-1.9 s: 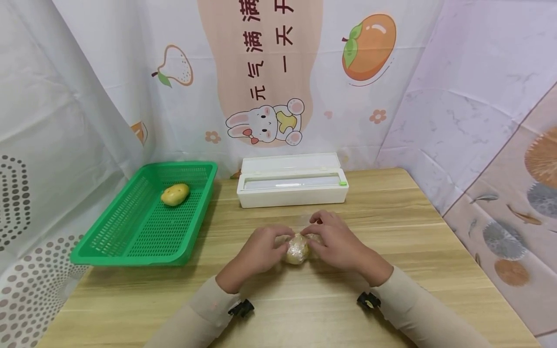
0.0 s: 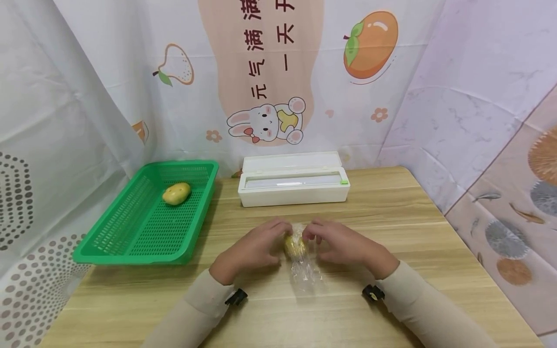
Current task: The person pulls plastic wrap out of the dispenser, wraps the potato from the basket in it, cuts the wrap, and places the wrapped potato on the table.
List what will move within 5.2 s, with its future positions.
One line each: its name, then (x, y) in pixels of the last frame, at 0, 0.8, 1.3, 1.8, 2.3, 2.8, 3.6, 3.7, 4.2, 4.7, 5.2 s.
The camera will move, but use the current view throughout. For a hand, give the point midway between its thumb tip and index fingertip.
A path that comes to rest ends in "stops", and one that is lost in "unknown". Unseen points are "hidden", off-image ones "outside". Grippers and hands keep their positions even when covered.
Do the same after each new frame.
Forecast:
plastic-wrapped potato: (296, 246) (293, 245) (295, 243) (297, 246) (297, 252) (299, 255) (299, 255) (300, 257) (301, 255) (300, 247) (299, 241)
left hand: (283, 248) (288, 251) (288, 249) (289, 252) (290, 252) (290, 244) (293, 238) (295, 240) (295, 246) (293, 245) (294, 240)
right hand: (310, 252) (300, 254) (301, 250) (301, 242) (302, 242) (307, 247) (302, 243) (303, 243) (303, 242) (306, 245) (300, 245)

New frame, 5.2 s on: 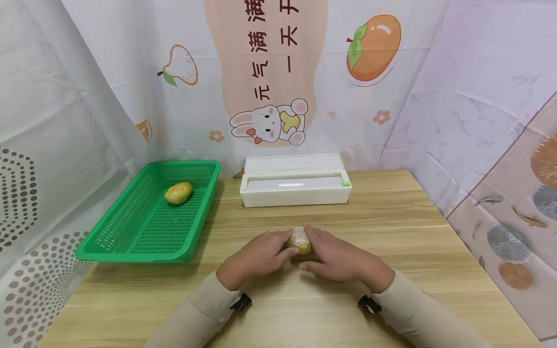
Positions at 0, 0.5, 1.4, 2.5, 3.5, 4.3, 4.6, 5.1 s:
plastic-wrapped potato: (300, 242) (299, 239) (299, 233) (301, 232) (300, 242) (305, 241) (319, 240) (349, 223)
left hand: (295, 241) (297, 242) (292, 230) (291, 228) (293, 239) (298, 238) (312, 236) (339, 223)
right hand: (301, 246) (302, 234) (306, 223) (305, 226) (301, 244) (310, 243) (325, 240) (356, 224)

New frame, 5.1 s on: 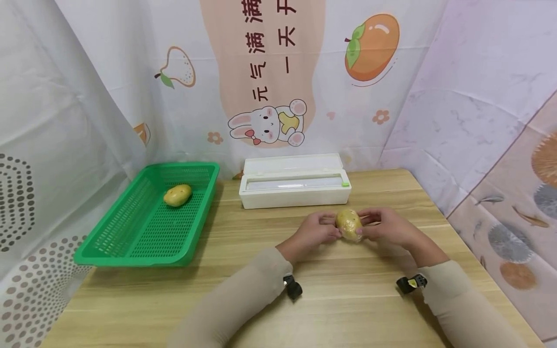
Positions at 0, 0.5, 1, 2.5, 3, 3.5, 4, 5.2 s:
plastic-wrapped potato: (349, 224) (368, 206) (368, 193) (364, 189) hidden hidden hidden hidden
left hand: (339, 224) (357, 211) (369, 201) (344, 213) (286, 205) (250, 188) (249, 190) (253, 188)
right hand: (356, 225) (377, 206) (376, 193) (360, 180) (351, 183) (336, 185) stops

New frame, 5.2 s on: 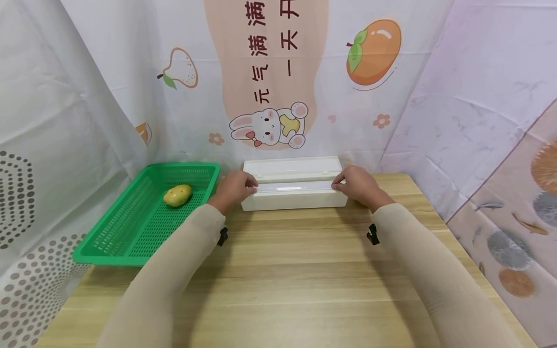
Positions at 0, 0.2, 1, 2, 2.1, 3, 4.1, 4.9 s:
clear plastic wrap sheet: (294, 186) (295, 184) (294, 182) (295, 184) (295, 183) (294, 177) (295, 171) (296, 168)
left hand: (253, 190) (254, 189) (255, 181) (251, 183) (251, 181) (245, 171) (238, 157) (232, 150)
right hand: (332, 188) (332, 185) (331, 177) (337, 183) (337, 182) (342, 170) (350, 155) (357, 148)

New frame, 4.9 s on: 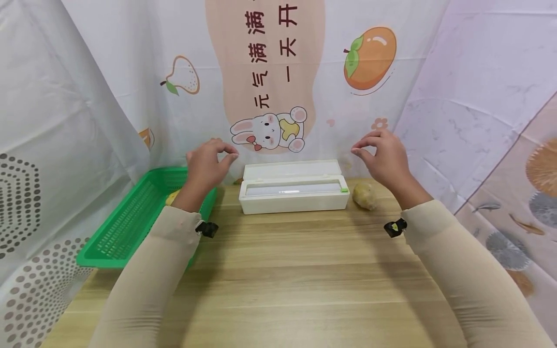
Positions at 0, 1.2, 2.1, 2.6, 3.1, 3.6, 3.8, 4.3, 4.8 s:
clear plastic wrap sheet: (295, 170) (296, 167) (297, 168) (298, 172) (300, 174) (301, 178) (301, 180) (302, 197) (306, 232)
left hand: (233, 153) (225, 146) (216, 151) (213, 157) (211, 161) (207, 169) (206, 173) (201, 200) (203, 264)
right hand: (355, 150) (369, 143) (381, 144) (389, 149) (396, 152) (403, 157) (406, 158) (413, 185) (419, 251)

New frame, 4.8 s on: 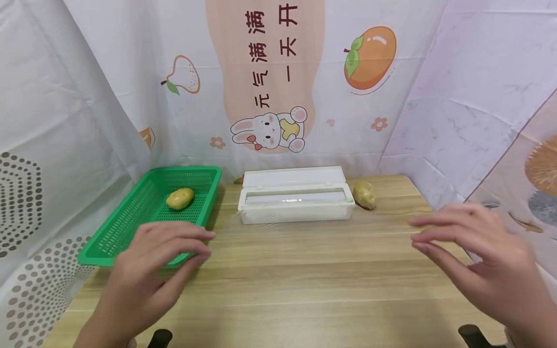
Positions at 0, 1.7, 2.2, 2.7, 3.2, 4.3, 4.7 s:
clear plastic wrap sheet: (306, 229) (304, 268) (306, 266) (300, 259) stops
left hand: (205, 261) (241, 340) (241, 321) (248, 269) (240, 220) (239, 207) (226, 200)
right hand: (419, 247) (374, 332) (372, 308) (359, 253) (351, 212) (346, 203) (341, 232)

